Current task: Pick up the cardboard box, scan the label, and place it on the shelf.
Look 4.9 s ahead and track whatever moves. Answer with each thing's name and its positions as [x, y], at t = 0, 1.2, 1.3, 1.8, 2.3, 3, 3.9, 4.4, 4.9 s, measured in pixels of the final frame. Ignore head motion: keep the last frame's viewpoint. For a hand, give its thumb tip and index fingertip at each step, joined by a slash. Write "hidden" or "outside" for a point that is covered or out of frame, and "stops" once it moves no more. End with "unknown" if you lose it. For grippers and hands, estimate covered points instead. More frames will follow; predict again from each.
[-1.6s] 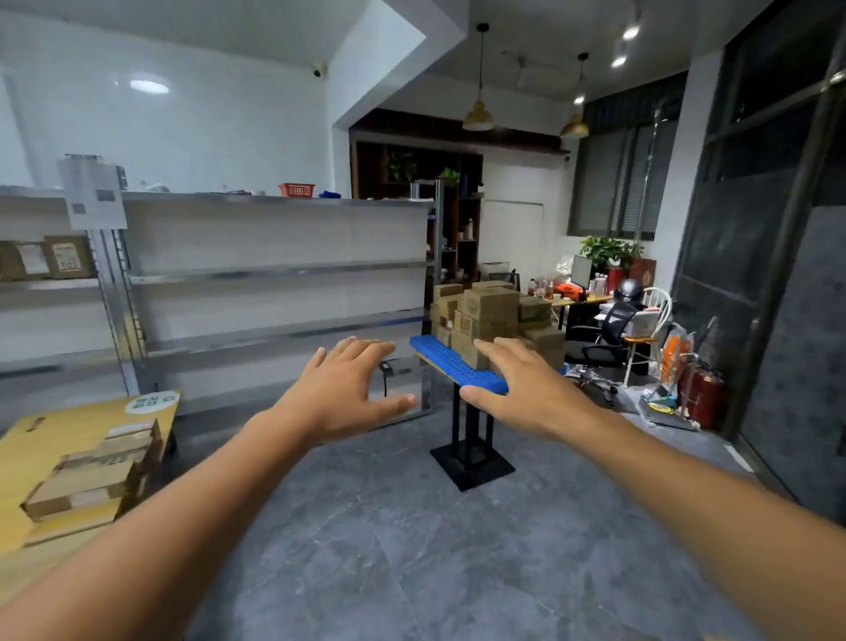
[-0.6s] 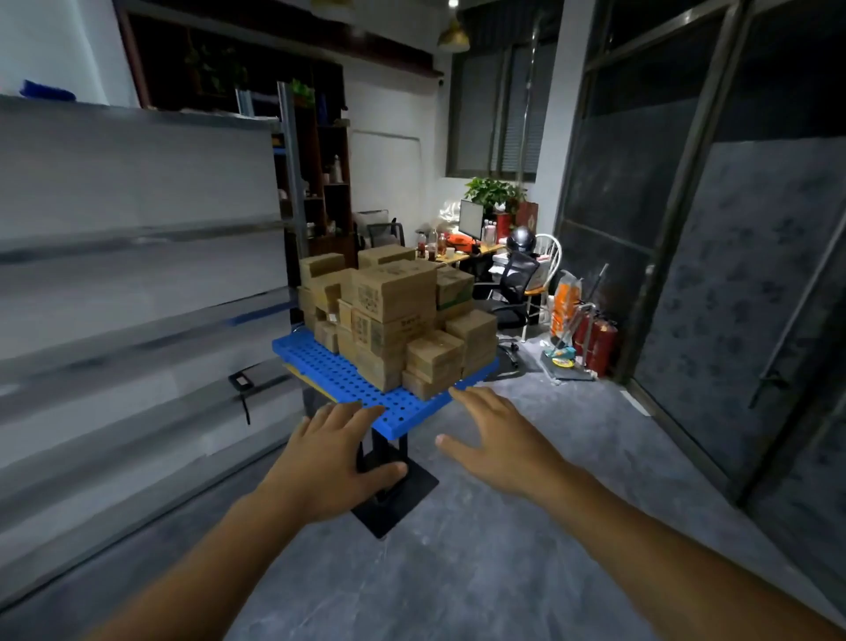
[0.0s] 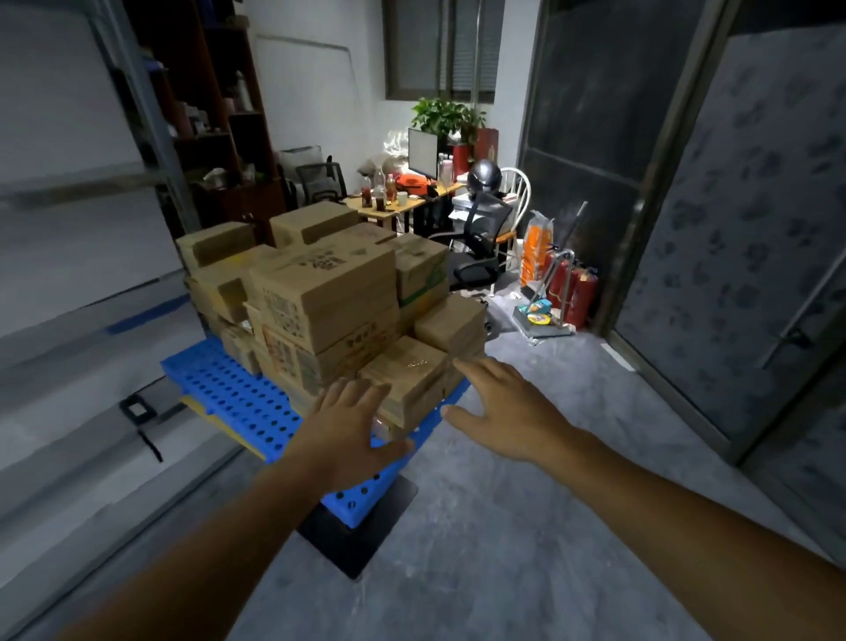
small taped brown cardboard box: [403, 378] [406, 409] [394, 426] [166, 472] outside outside [25, 463] outside outside
black handheld scanner with strap: [137, 410] [137, 410] [137, 410] [137, 410] [137, 410] [137, 410] [126, 411] [69, 431] outside
left hand: [411, 437]/[384, 380] [409, 447]/[398, 400] [397, 480]/[385, 430] [172, 509]/[142, 463] outside [0, 430]/outside [62, 463]/[17, 465] [5, 470]/outside outside
right hand: [442, 404]/[454, 355] [423, 388]/[433, 359] [414, 405]/[422, 370] [206, 439]/[222, 397] [1, 418]/[31, 381] [70, 399]/[86, 386] [121, 422]/[128, 403] [62, 433]/[71, 422] outside

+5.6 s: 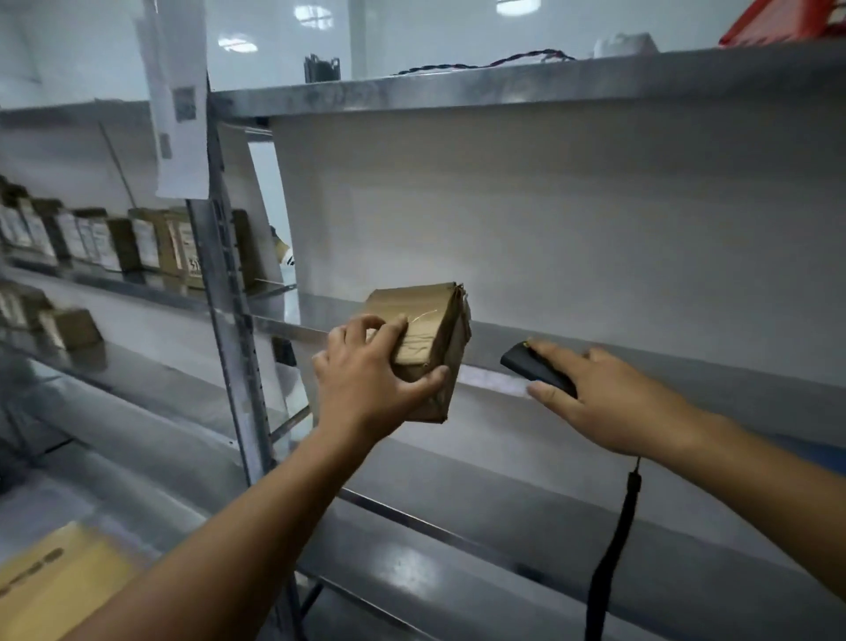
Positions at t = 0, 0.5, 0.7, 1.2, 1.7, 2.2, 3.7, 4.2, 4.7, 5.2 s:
small taped brown cardboard box: [416, 346] [452, 304] [435, 304] [408, 289] [399, 294] [390, 267] [316, 279] [279, 277] [280, 276] hidden
black handheld scanner with strap: [535, 369] [528, 322] [510, 307] [473, 292] [453, 284] [442, 280] [380, 287] [347, 280] [390, 299] outside
left hand: [444, 367]/[404, 315] [462, 293]/[439, 292] [388, 269]/[388, 268] [393, 277]/[378, 289] [414, 314]/[366, 267] [396, 325]/[371, 281] [316, 307]/[289, 266] [310, 291]/[292, 271] [358, 313]/[347, 285] outside
right hand: [528, 385]/[523, 334] [526, 336]/[518, 304] [509, 321]/[504, 290] [474, 308]/[472, 276] [455, 296]/[454, 270] [444, 291]/[438, 267] [381, 308]/[377, 271] [346, 292]/[351, 269] [391, 311]/[403, 279] outside

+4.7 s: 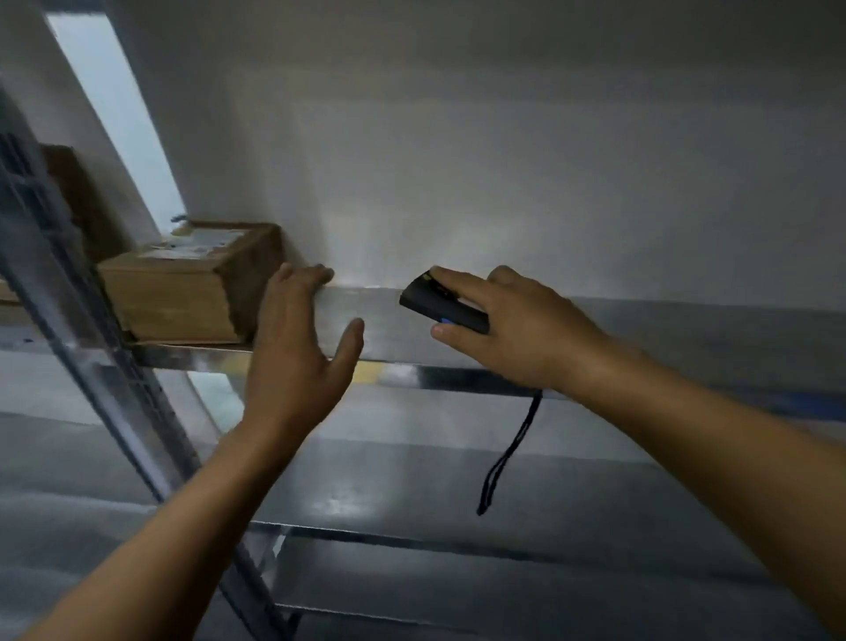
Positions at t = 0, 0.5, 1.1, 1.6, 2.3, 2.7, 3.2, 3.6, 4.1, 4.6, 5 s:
black handheld scanner with strap: [442, 303] outside hidden hidden hidden hidden hidden hidden hidden hidden hidden
left hand: [359, 322]/[326, 275] outside unknown
right hand: [438, 319]/[436, 257] outside unknown

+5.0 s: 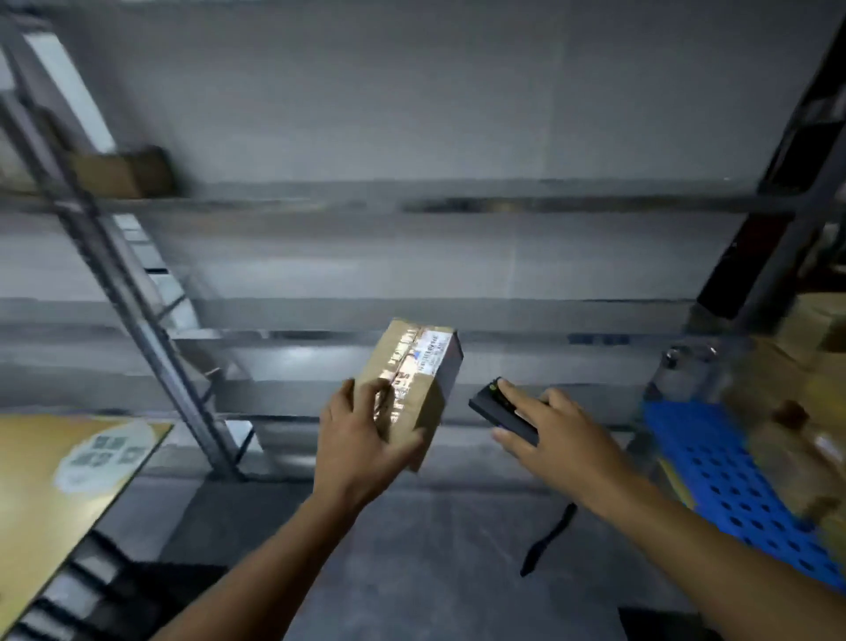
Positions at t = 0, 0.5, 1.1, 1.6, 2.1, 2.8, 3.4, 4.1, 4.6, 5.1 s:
black handheld scanner with strap: [504, 411] [272, 216] [237, 171] [234, 171] [397, 200] outside outside outside hidden outside
slim cardboard box with red logo: [411, 386] [184, 194] [187, 164] [164, 161] hidden hidden hidden hidden hidden hidden
left hand: [422, 433]/[390, 389] [197, 210]/[170, 193] [199, 172]/[185, 174] [205, 165]/[191, 158] [356, 195]/[365, 179] [788, 393]/outside outside outside unknown
right hand: [491, 426]/[498, 375] [265, 223]/[269, 189] [234, 175]/[234, 154] [230, 177]/[235, 156] [386, 208]/[405, 183] outside outside unknown

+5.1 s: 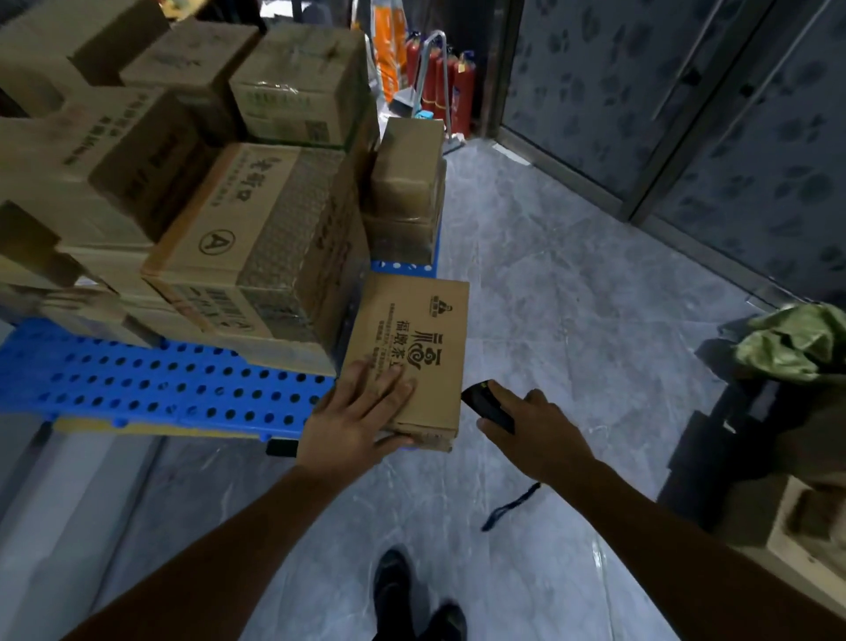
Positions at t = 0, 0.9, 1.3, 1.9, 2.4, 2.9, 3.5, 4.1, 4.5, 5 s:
black handheld scanner with strap: [489, 406] [528, 366] [510, 352] [503, 337] [513, 342] [544, 345] [486, 435] outside hidden hidden
large cardboard box with black printed logo: [407, 357] [461, 359] [417, 339] [446, 332] [432, 333] [442, 336] [397, 496] hidden hidden hidden
left hand: [411, 427]/[403, 379] [423, 406]/[410, 360] [443, 402]/[364, 370] [392, 393]/[387, 341] [436, 411]/[399, 359] [446, 412]/[408, 371] [428, 588]/[361, 539] unknown
right hand: [480, 420]/[486, 382] [526, 383]/[519, 337] [511, 370]/[503, 322] [502, 356]/[495, 308] [516, 356]/[496, 313] [548, 354]/[518, 314] [493, 459]/[463, 408] outside unknown

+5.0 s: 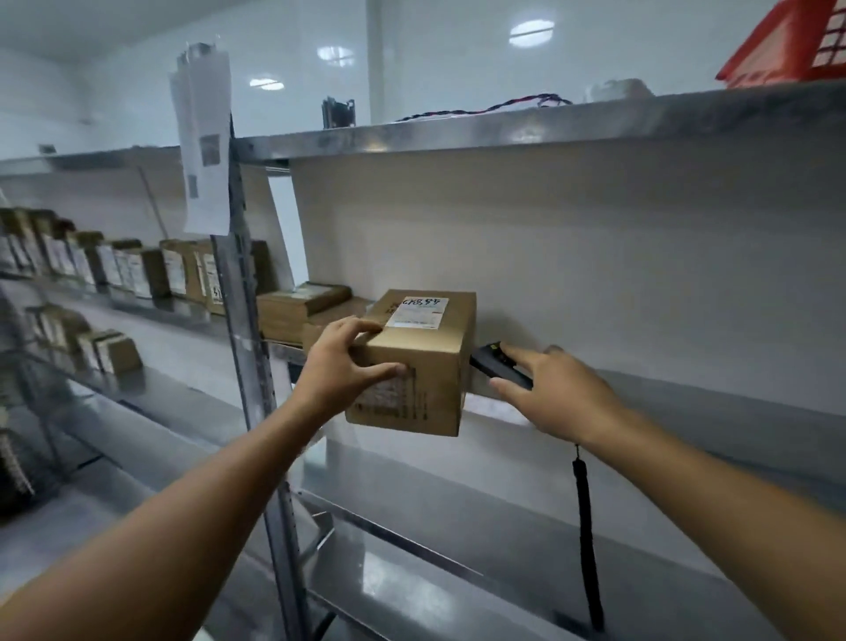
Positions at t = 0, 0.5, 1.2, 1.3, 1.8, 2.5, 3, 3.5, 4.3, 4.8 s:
large cardboard box with black printed logo: [414, 357] [390, 327] hidden hidden hidden hidden hidden hidden hidden hidden
left hand: [405, 367]/[385, 327] [437, 377]/[410, 316] unknown

